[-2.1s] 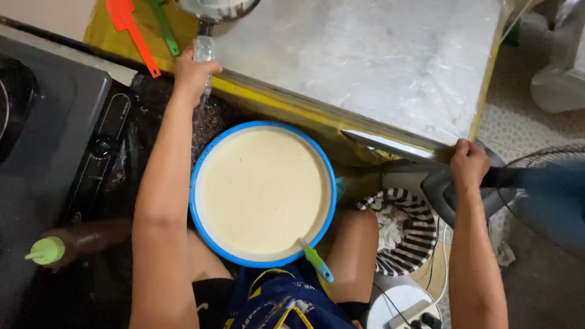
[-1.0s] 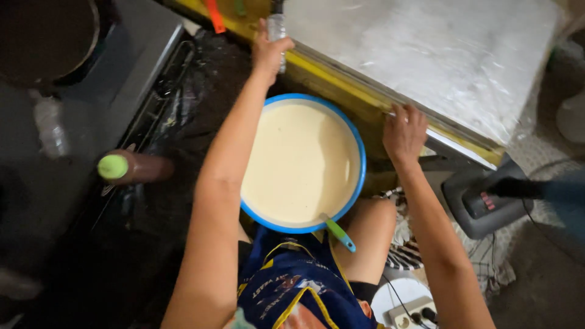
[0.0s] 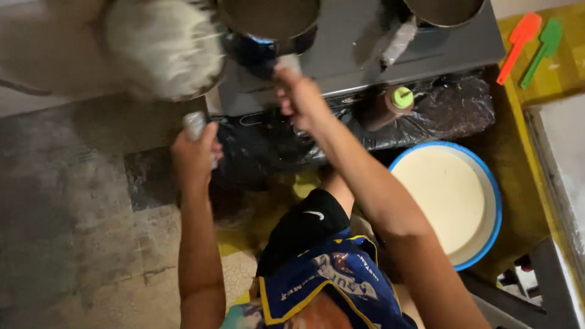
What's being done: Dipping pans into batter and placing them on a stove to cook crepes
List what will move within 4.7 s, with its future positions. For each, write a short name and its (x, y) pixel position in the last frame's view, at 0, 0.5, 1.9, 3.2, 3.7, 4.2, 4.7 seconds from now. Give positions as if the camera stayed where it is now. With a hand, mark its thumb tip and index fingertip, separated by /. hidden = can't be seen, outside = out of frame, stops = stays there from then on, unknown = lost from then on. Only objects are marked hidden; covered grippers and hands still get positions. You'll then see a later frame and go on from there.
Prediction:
crepe pan with wrapped handle: (165, 46) (267, 19) hidden (262, 34) (262, 34) (262, 34) hidden
crepe pan with wrapped handle: (270, 13) (428, 27) (293, 51) (478, 190) (385, 80) (365, 86) (454, 192)
chocolate squeeze bottle with green cap: (386, 107) (386, 107) (386, 107) (505, 286) (476, 155) (406, 129) (395, 106)
ladle with green handle: (428, 274) (428, 274) (428, 274) (428, 274) (428, 274) (431, 267) (433, 259)
left hand: (214, 126)/(207, 133) (271, 80)/(268, 90) (310, 180)/(302, 171) (398, 238)/(382, 234) (338, 187)/(330, 187) (320, 204)/(316, 202) (372, 219)/(355, 219)
right hand: (277, 69)/(277, 79) (458, 127)/(415, 133) (380, 140)/(375, 145) (465, 271)/(484, 253) (458, 161)/(484, 146) (383, 144)/(413, 119) (445, 272)/(438, 274)

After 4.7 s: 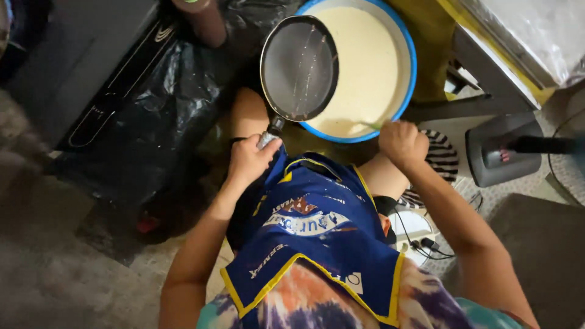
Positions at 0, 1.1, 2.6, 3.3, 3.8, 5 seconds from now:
crepe pan with wrapped handle: (300, 68) (340, 39) (378, 51) (386, 58) (368, 47) (357, 43)
ladle with green handle: (371, 126) (402, 69) (439, 54) (427, 53) (413, 97) (362, 133)
left hand: (278, 141)/(267, 151) (306, 89)/(300, 105) (332, 119)/(317, 128) (337, 118)/(330, 129) (295, 105)/(282, 95) (324, 106)/(325, 128)
right hand: (388, 129)/(385, 134) (442, 112)/(442, 84) (452, 112)/(468, 92) (444, 104)/(459, 85) (434, 130)/(441, 115) (359, 135)/(363, 124)

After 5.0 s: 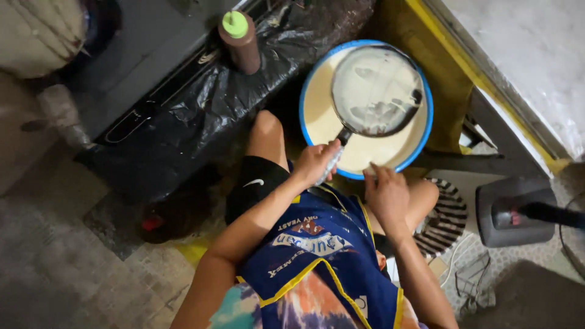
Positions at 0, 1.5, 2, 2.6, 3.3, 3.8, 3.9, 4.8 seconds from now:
crepe pan with wrapped handle: (377, 90) (391, 44) (357, 101) (316, 124) (320, 117) (356, 102) (372, 97) (433, 54)
ladle with green handle: (371, 172) (385, 176) stops
left hand: (337, 141)/(336, 161) outside (194, 241)/(183, 243) (159, 213)/(153, 215) (145, 217)/(150, 213) (133, 221)/(125, 232) (148, 209)/(147, 208) outside
right hand: (368, 173)/(372, 163) (396, 138)/(392, 127) (388, 147)/(385, 139) (367, 187)/(359, 175) (369, 187)/(369, 190) (393, 177)/(394, 187) (397, 175)/(394, 169) (425, 150)/(419, 138)

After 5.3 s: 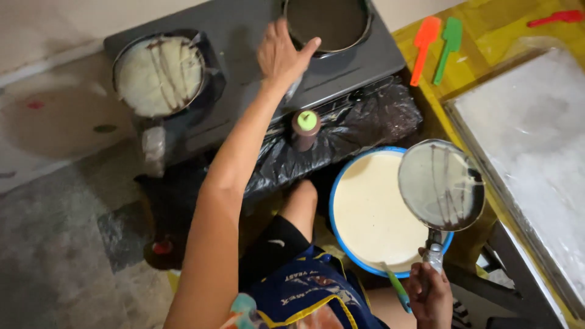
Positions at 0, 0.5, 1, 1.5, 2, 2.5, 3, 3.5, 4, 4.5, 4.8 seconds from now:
crepe pan with wrapped handle: (441, 185) (449, 194) (440, 187) (438, 180) (414, 105) (323, 19) (341, 96) stops
crepe pan with wrapped handle: (327, 20) (327, 20) (327, 20) (321, 21) (316, 22) (152, 70) (202, 108) (351, 194) (407, 235) (364, 172) (169, 110)
chocolate squeeze bottle with green cap: (305, 130) (305, 130) (305, 130) (305, 130) (305, 130) (305, 130) (301, 134) (412, 254) (460, 300) (420, 265) (326, 150)
left hand: (322, 44)/(290, 23) (352, 18)/outside (316, 24)/outside (308, 68)/(302, 79) (294, 76)/(286, 89) (193, 199)/(198, 193) (212, 211)/(218, 216) (306, 246)/(296, 255) (349, 273)/(333, 276) (308, 240)/(303, 248) (225, 221)/(226, 231)
right hand: (427, 262)/(422, 250) (426, 271)/(422, 258) (422, 264)/(416, 251) (421, 257)/(416, 244) (408, 182)/(409, 180) (334, 79)/(335, 83) (283, 151)/(314, 116) (384, 242)/(409, 223) (425, 283)/(457, 280) (406, 250)/(426, 232) (310, 159)/(339, 134)

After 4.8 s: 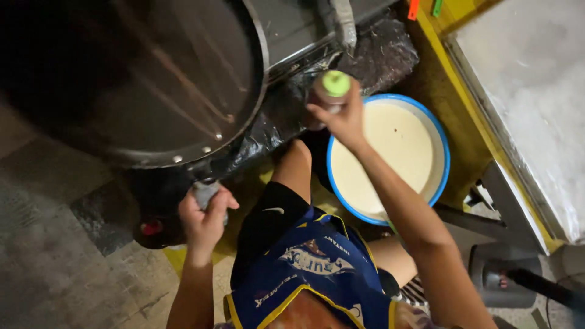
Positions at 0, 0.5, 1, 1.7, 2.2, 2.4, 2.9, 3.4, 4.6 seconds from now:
crepe pan with wrapped handle: (137, 59) (329, 108) (371, 152) (392, 152) (386, 130) (386, 126) (426, 158) (431, 169) (432, 141)
chocolate squeeze bottle with green cap: (329, 97) (316, 90) (304, 83) stops
ladle with green handle: (403, 225) (412, 217) (422, 208) (447, 211) (462, 180) (464, 175) (448, 185) (472, 186) (493, 216)
left hand: (230, 189)/(233, 199) (293, 203)/(283, 203) (322, 194)/(305, 198) (347, 175)/(332, 186) (344, 165)/(335, 178) (344, 181)/(340, 192) (382, 181)/(369, 194) (372, 198)/(357, 202) (369, 179)/(359, 188)
right hand: (311, 109)/(343, 77) (374, 202)/(391, 191) (439, 228)/(440, 223) (479, 256)/(484, 237) (476, 229)/(493, 211) (478, 227)/(494, 207) (461, 235)/(476, 217) (474, 237)/(489, 225) (503, 281)/(516, 260)

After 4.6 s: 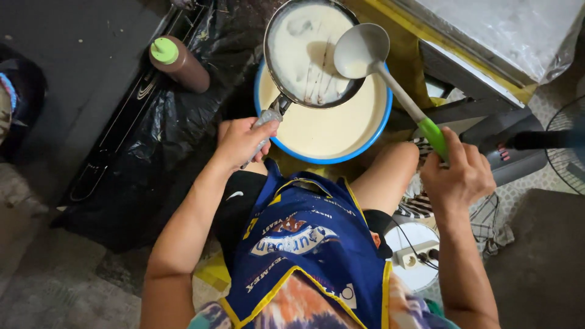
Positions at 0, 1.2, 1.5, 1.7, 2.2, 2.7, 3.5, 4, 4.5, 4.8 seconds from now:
crepe pan with wrapped handle: (315, 52) (330, 82) (331, 84) (330, 82) (309, 91) (336, 79) (308, 93) (253, 118) (265, 106) (176, 68)
ladle with green handle: (402, 96) (371, 129) (365, 142) (358, 150) (343, 158) hidden hidden hidden hidden (321, 195)
left hand: (275, 122)/(274, 136) (261, 132)/(256, 125) (261, 134)/(259, 126) (262, 133)/(258, 126) (288, 153)/(289, 165) (308, 181)/(306, 166) (290, 190)/(303, 198) (250, 194)/(259, 203) (267, 194)/(263, 196) (219, 197)/(204, 174)
right hand: (445, 154)/(445, 127) (396, 156)/(398, 137) (387, 166)/(385, 153) (378, 168)/(373, 159) (345, 171)/(355, 161) (102, 191)/(119, 190) (41, 184)/(70, 176) (104, 248)/(109, 246) (282, 211)/(276, 206) (273, 223)/(269, 218)

